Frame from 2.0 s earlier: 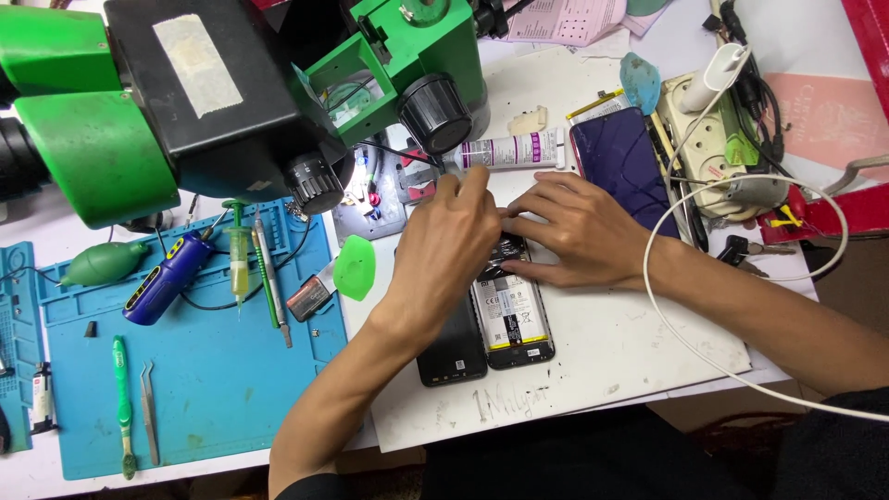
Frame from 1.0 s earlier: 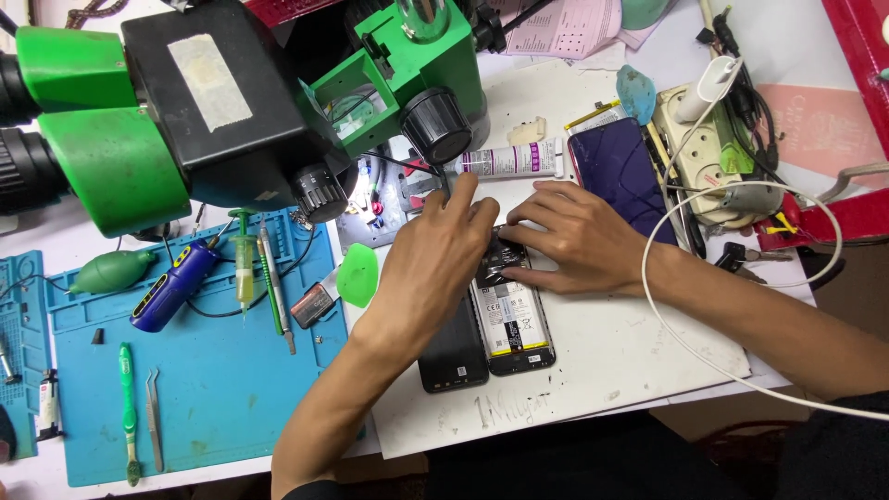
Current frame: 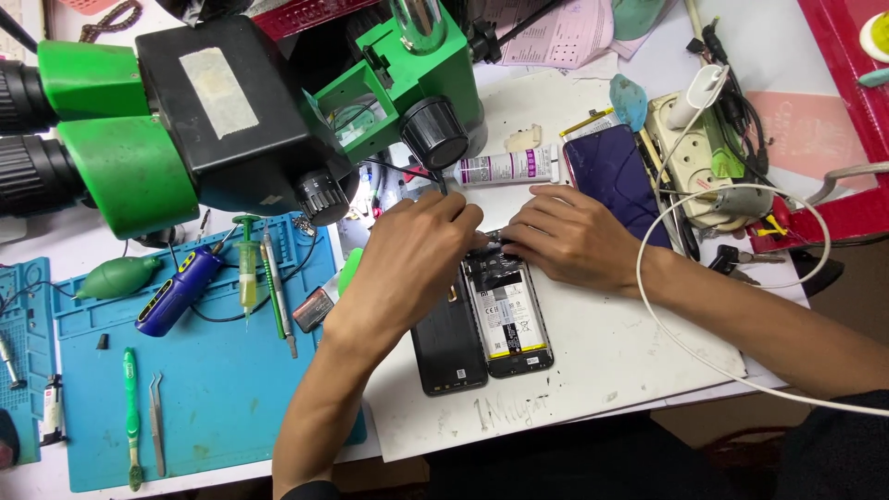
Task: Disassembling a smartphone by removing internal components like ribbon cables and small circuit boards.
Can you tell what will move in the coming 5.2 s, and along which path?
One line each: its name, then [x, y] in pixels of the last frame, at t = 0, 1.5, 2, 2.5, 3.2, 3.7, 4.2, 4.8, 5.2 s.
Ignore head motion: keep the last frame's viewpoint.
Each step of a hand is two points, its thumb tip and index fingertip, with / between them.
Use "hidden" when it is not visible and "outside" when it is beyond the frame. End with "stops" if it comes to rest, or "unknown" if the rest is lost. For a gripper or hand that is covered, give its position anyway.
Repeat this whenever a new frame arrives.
left hand: [472, 239]/[463, 236] [494, 233]/[516, 221] [479, 249]/[501, 208] [460, 247]/[498, 210] [479, 237]/[502, 210] [476, 218]/[486, 214] [475, 238]/[497, 219] [477, 223]/[468, 224] [459, 224]/[473, 226]
right hand: [504, 245]/[511, 237] [509, 258]/[525, 236] [510, 262]/[533, 234] [512, 261]/[525, 231] [511, 260]/[521, 227] [510, 261]/[519, 227] [510, 263]/[520, 228] [508, 253]/[520, 227] [513, 234]/[525, 235]

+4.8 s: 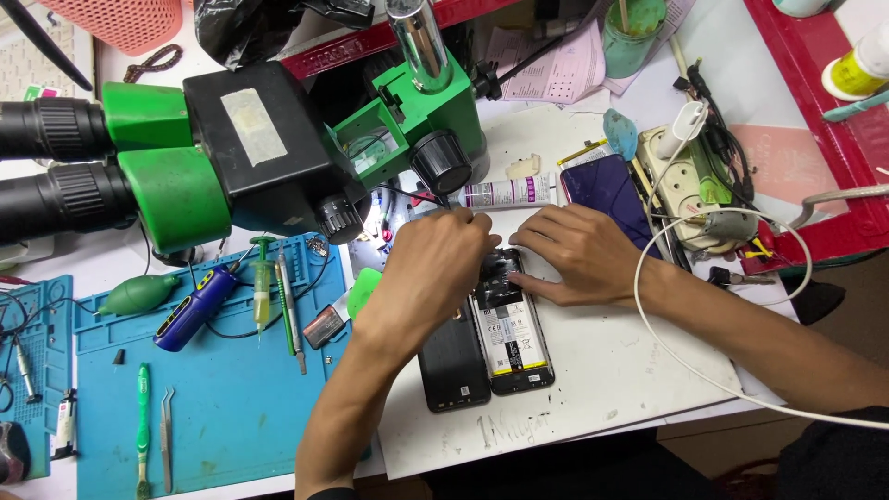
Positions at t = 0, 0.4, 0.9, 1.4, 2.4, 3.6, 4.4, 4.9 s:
left hand: [481, 244]/[472, 246] [464, 245]/[477, 248] [476, 238]/[484, 245] [482, 243]/[495, 238] [493, 233]/[506, 223] [486, 235]/[497, 238] [509, 239]/[526, 236] [504, 237]/[514, 228]
right hand: [510, 274]/[521, 249] [515, 255]/[526, 257] [511, 284]/[526, 252] [519, 266]/[525, 245] [524, 238]/[527, 236] [522, 274]/[529, 253] [517, 277]/[538, 260] [515, 279]/[534, 260]

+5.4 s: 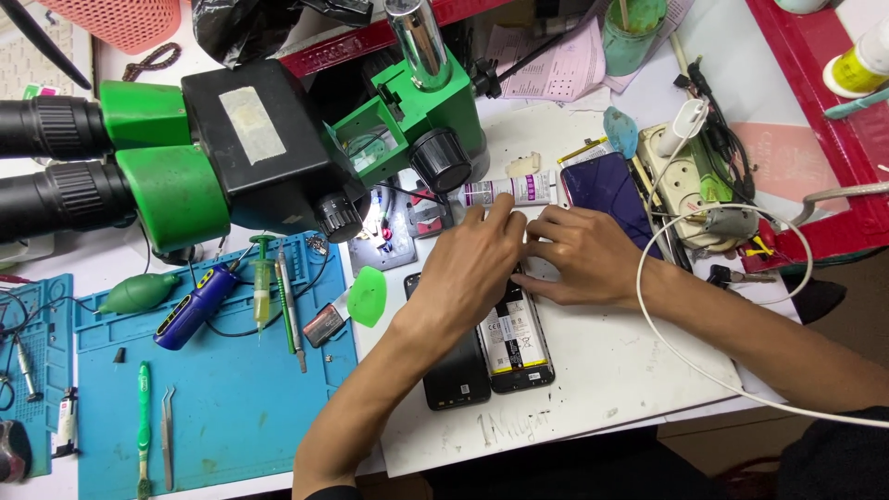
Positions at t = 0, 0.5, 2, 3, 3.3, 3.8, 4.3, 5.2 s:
thin silver metal pry tool: hidden hidden hidden hidden [485, 242] [471, 250] [455, 250] [454, 250]
black motherboard cover plate: [502, 272] [502, 272] [502, 272] [502, 272] [502, 272] [486, 277] [483, 271] [481, 272]
left hand: [490, 248]/[506, 231] [496, 253]/[515, 234] [501, 239]/[491, 238] [465, 265]/[486, 246] [428, 269]/[456, 253] [442, 266]/[454, 255] [445, 262]/[445, 251] [444, 261]/[447, 247]
right hand: [515, 277]/[529, 258] [512, 279]/[535, 260] [508, 290]/[527, 256] [548, 238]/[545, 244] [524, 252]/[529, 245] [505, 287]/[508, 277] [504, 270]/[511, 268] [504, 267]/[513, 268]

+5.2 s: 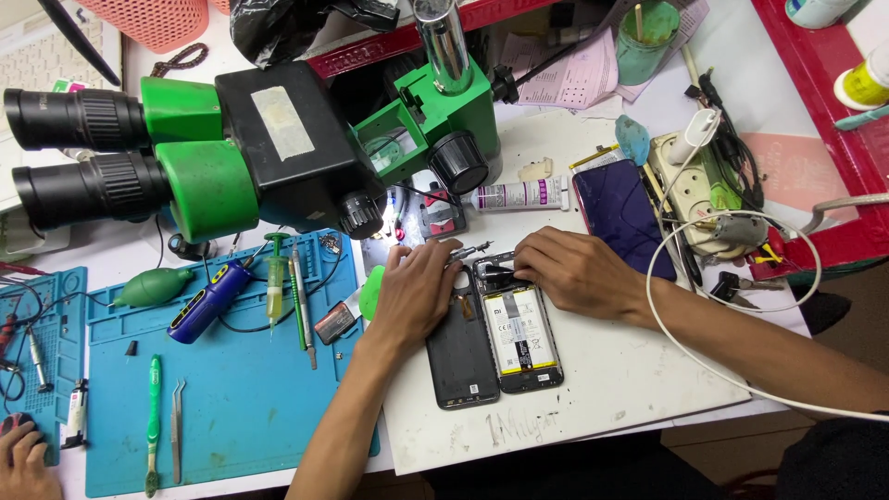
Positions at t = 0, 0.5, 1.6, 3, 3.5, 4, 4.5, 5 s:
thin silver metal pry tool: [467, 251] hidden [510, 300] [504, 303] [504, 303] [489, 306] [424, 275] [397, 296]
left hand: [458, 262]/[460, 248] [489, 303]/[489, 294] [502, 315]/[489, 335] [503, 317]/[490, 323] [502, 314]/[489, 321] [483, 322]/[467, 312] [421, 293]/[405, 300] [405, 305]/[387, 317]
right hand: [516, 269]/[525, 270] [519, 268]/[524, 269] [527, 287]/[505, 257] [531, 277]/[507, 280] [533, 275]/[512, 279] [531, 276]/[508, 278] [530, 291]/[513, 280] [528, 292]/[508, 273]

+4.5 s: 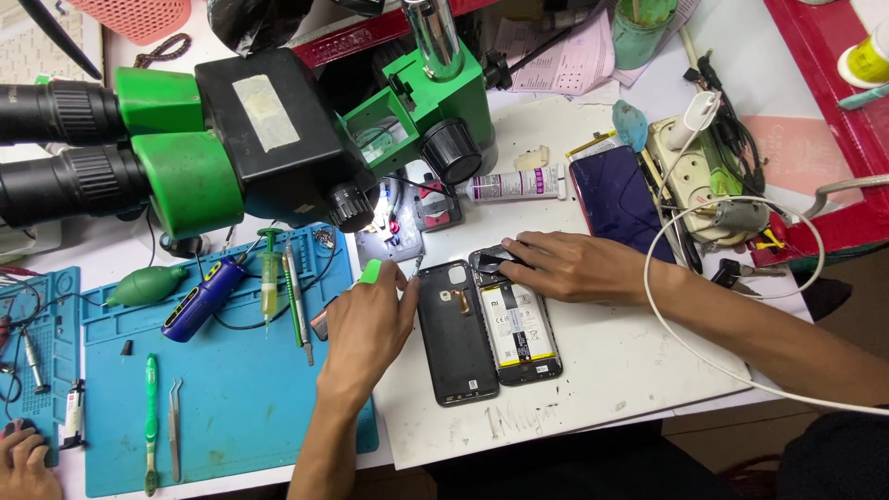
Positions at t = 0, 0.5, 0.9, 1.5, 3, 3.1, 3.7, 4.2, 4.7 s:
thin silver metal pry tool: [418, 265] [395, 287] [392, 294] [387, 306] stops
left hand: [416, 284]/[401, 292] [401, 298]/[383, 309] [434, 272]/[419, 275] [493, 280]/[492, 238] [494, 279]/[500, 241] stops

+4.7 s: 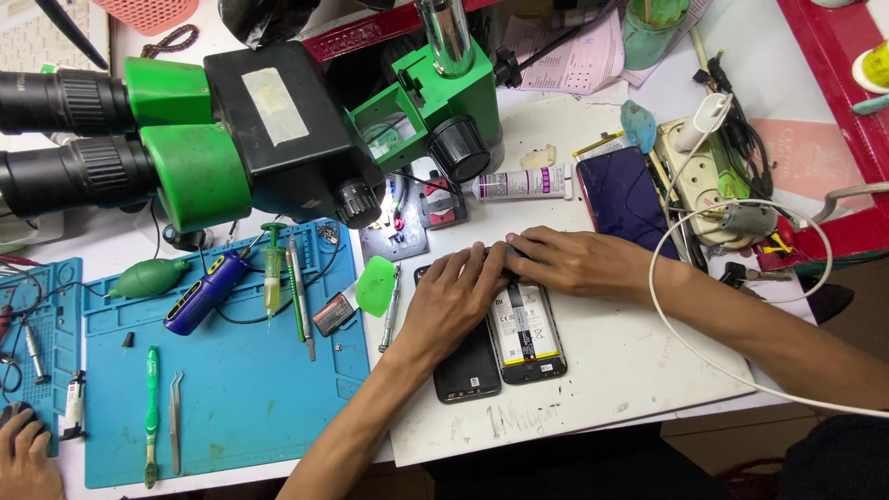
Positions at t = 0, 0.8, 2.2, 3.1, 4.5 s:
left hand: [504, 278]/[500, 247] [503, 277]/[495, 244] [498, 279]/[492, 267] [495, 279]/[487, 272] [492, 277]/[481, 251]
right hand: [530, 275]/[518, 264] [531, 274]/[512, 263] [535, 273]/[527, 242] stops

